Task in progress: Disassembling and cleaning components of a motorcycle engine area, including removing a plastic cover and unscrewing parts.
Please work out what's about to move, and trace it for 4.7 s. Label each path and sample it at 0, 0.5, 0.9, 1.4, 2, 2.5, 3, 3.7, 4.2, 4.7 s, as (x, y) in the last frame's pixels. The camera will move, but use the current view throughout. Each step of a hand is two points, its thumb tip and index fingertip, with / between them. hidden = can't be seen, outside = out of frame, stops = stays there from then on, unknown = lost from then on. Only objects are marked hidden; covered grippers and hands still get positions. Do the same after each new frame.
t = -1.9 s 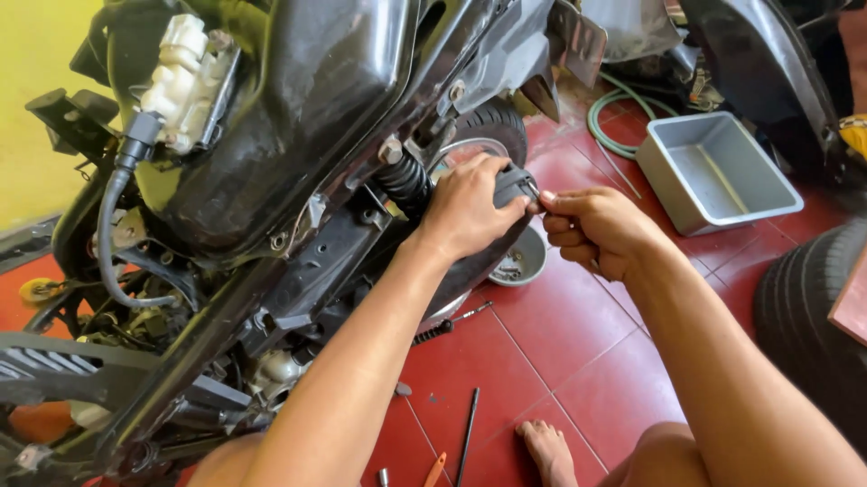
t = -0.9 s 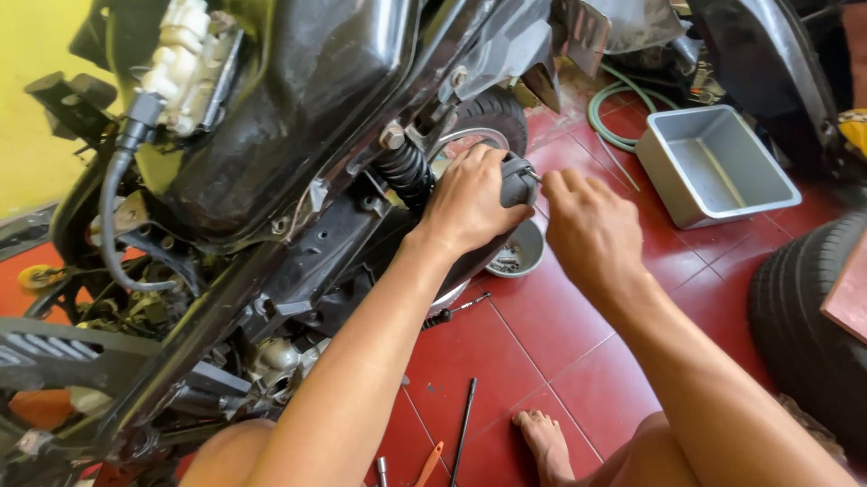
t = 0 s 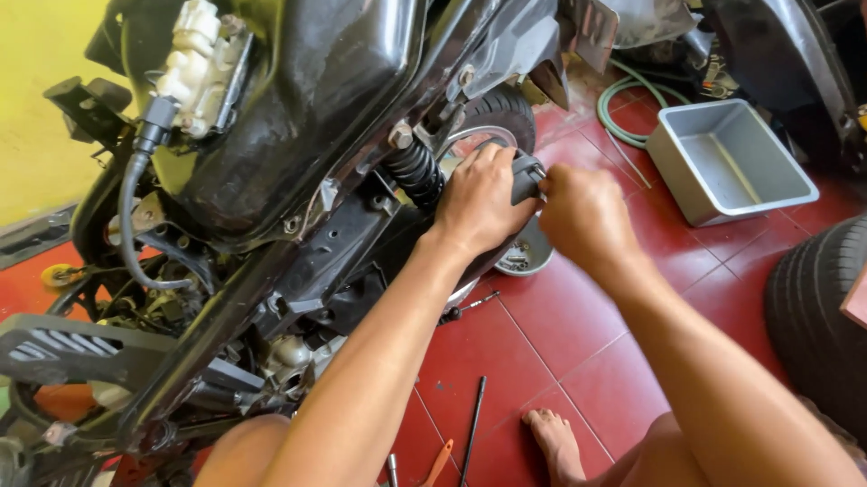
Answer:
metal screwdriver: (542, 176) (546, 181) (551, 187) (547, 180) (546, 177) (543, 175) (547, 181) (550, 176) (557, 179) (563, 182)
left hand: (535, 199)/(515, 154) (537, 203)/(514, 154) (534, 202)/(513, 155) (534, 203)/(513, 159) (535, 199)/(513, 159) (534, 200)/(515, 155) (533, 201)/(513, 156) (537, 202)/(520, 155) (534, 199)/(512, 156) (512, 250)/(497, 175)
right hand: (546, 189)/(556, 194) (547, 198)/(555, 190) (556, 204)/(563, 191) (565, 212)/(573, 212) (560, 200)/(568, 197) (559, 201)/(566, 194) (550, 199)/(552, 214) (551, 176)/(547, 200) (539, 184)/(552, 191) (540, 185)/(559, 175)

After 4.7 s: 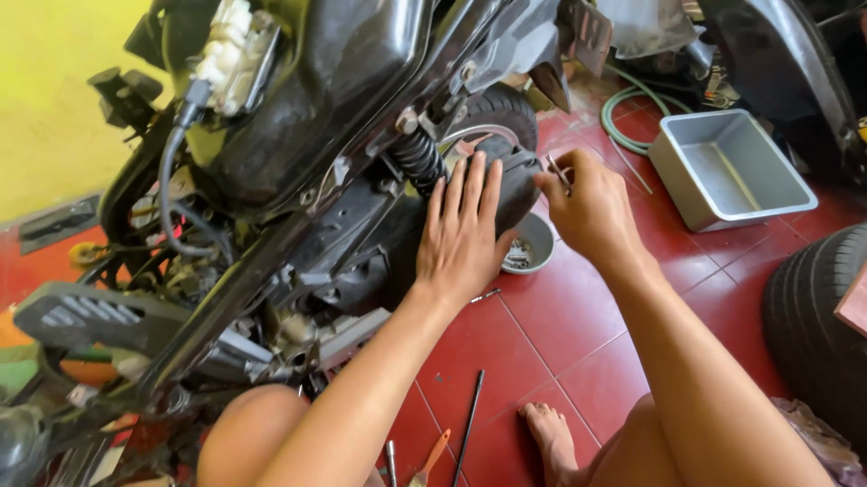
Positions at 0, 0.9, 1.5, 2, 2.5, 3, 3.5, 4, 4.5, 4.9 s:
metal screwdriver: (559, 174) (355, 464) (300, 445) (291, 464) outside outside (251, 482) outside outside outside
orange-handled brush: (431, 459) (431, 459) (427, 478) outside (408, 396) (336, 309) (347, 300) (371, 297) (364, 343) (362, 319)
left hand: (510, 236)/(496, 163) (358, 478)/outside (304, 457)/(326, 461) (307, 440)/(300, 484) outside outside (259, 457)/outside (253, 477)/outside (251, 480)/outside (231, 481)/outside
right hand: (537, 176)/(556, 168) (353, 463)/(361, 464) (437, 454)/(426, 443) (402, 483)/(426, 458) (402, 439)/(391, 410) (321, 329)/(319, 323) (333, 317)/(322, 311) (361, 320)/(349, 309) (362, 360)/(355, 366) (365, 337)/(356, 337)

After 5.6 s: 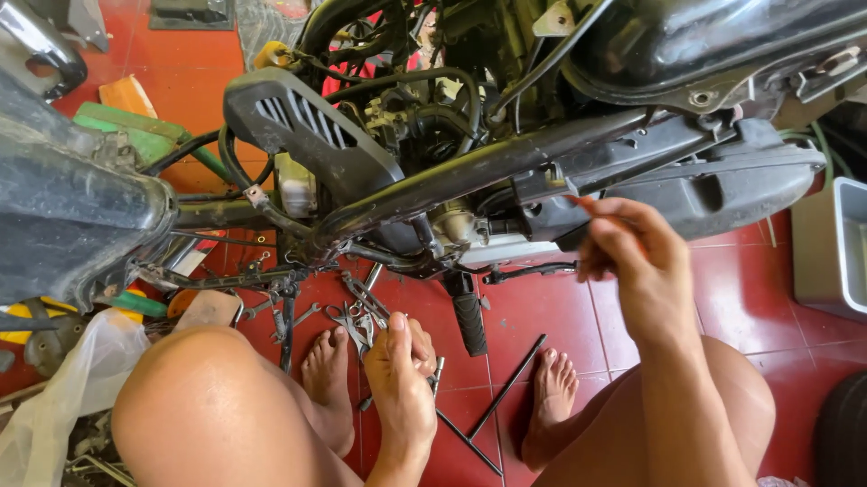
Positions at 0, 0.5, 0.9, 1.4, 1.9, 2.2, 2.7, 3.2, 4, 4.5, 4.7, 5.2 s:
metal screwdriver: hidden hidden hidden hidden hidden hidden hidden (559, 301) (514, 350) (476, 362) (474, 383) (501, 366)
orange-handled brush: (585, 207) (658, 198) (691, 210) (681, 226) outside (766, 268) (731, 257) (781, 267) (524, 364) (477, 368) (459, 370) (418, 374)
left hand: (396, 316)/(416, 369) (395, 314)/(421, 360) (395, 314)/(422, 364) (416, 311)/(438, 357) (485, 318)/(492, 350) (672, 306)/(666, 289) (710, 283)/(712, 217) (580, 309)/(589, 317) (514, 358)/(512, 377) (467, 354)/(476, 362) (451, 341)/(463, 338) (352, 332)/(361, 322)
right hand: (599, 224)/(595, 215) (638, 188)/(627, 187) (694, 221)/(683, 205) (706, 233)/(698, 222) outside (790, 228)/(783, 200) (773, 223)/(771, 197) (793, 215)/(789, 189) (525, 353)/(521, 355) (480, 357)/(472, 354) (467, 366)/(477, 389) (504, 382)/(512, 373)

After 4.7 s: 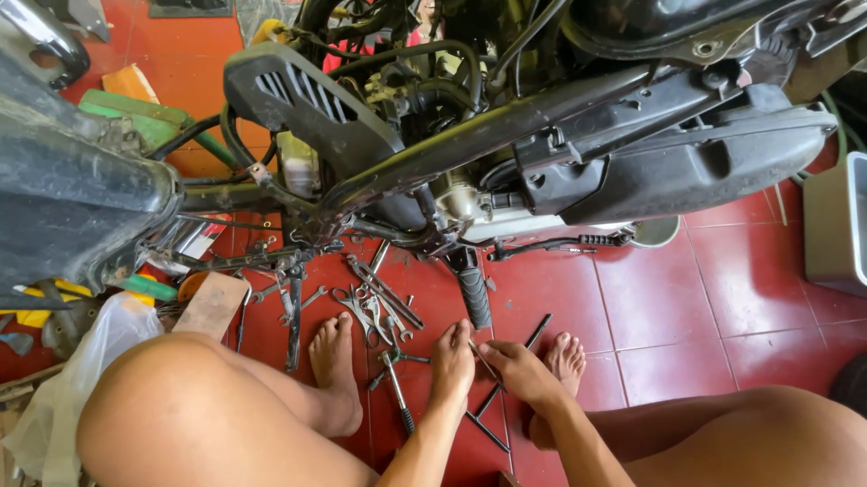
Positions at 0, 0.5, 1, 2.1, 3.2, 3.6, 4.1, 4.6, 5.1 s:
metal screwdriver: (485, 363) (511, 346) (511, 258) (491, 233) (487, 224) (491, 222) (490, 221) (496, 238) (495, 236)
orange-handled brush: (470, 349) (423, 354) stops
left hand: (462, 321)/(473, 319) (364, 313)/(372, 303) (371, 331)/(366, 329) (377, 325)/(369, 323) (378, 327)/(369, 323) (386, 324)/(376, 320) (375, 320)/(367, 317) (377, 323)/(379, 318) (480, 219)/(487, 217)
right hand: (479, 345)/(489, 368) (515, 362)/(523, 353) (518, 270)/(501, 261) (495, 245)/(478, 238) (496, 239)/(479, 230) (500, 240)/(491, 237) (496, 220)/(479, 226) (494, 217)/(480, 210) (494, 210)/(486, 219)

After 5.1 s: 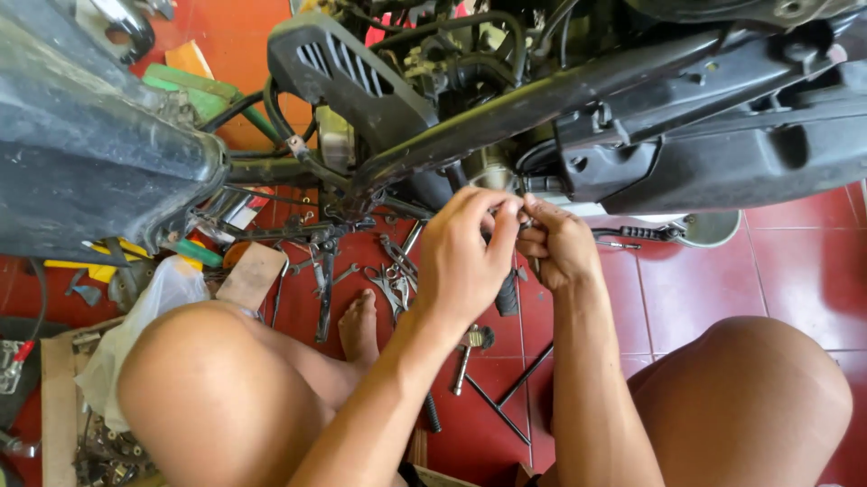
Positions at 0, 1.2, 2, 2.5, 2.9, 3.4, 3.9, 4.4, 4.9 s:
metal screwdriver: (526, 223) (524, 220) (518, 224) (513, 223) (510, 227) (507, 237) (488, 252) (495, 250) (503, 243)
left hand: (509, 204)/(517, 202) (529, 266)/(526, 281) (530, 272)/(521, 282) (519, 267)/(517, 283) (522, 265)/(514, 282) (529, 262)/(518, 276) (446, 235)/(446, 222) (478, 245)/(477, 229) (483, 278)/(463, 234)
right hand: (528, 196)/(518, 205) (522, 236)/(510, 247) (517, 236)/(512, 254) (517, 235)/(509, 245) (515, 239)/(514, 250) (534, 233)/(527, 238) (518, 239)/(510, 239) (526, 233)/(518, 231) (528, 231)/(517, 232)

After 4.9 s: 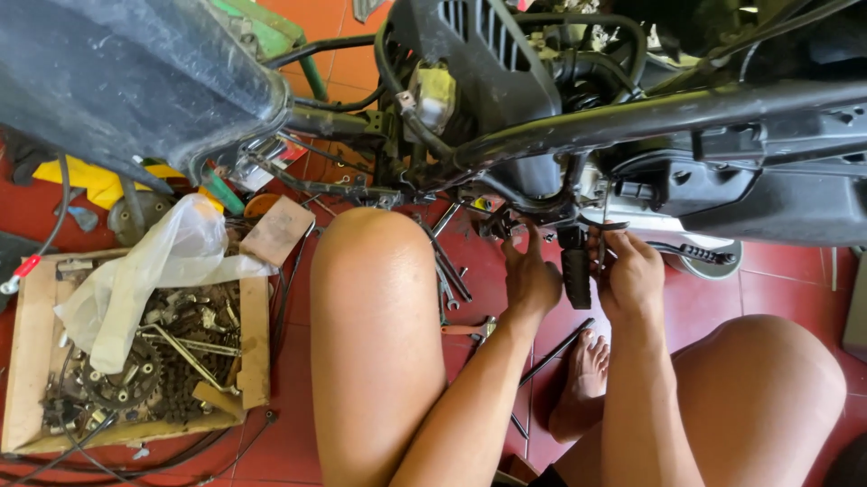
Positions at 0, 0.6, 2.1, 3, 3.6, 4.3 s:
metal screwdriver: (601, 237) (605, 230) hidden (548, 336) stops
left hand: (545, 269)/(529, 224) (553, 266)/(535, 228) (490, 225)/(493, 237) (539, 28)/(541, 21) (535, 37)/outside (474, 3)/outside
right hand: (609, 231)/(595, 231) (606, 230)/(591, 231) (545, 315)/(550, 315) (654, 265)/(655, 258) (618, 173)/(585, 169) (644, 157)/(641, 165)

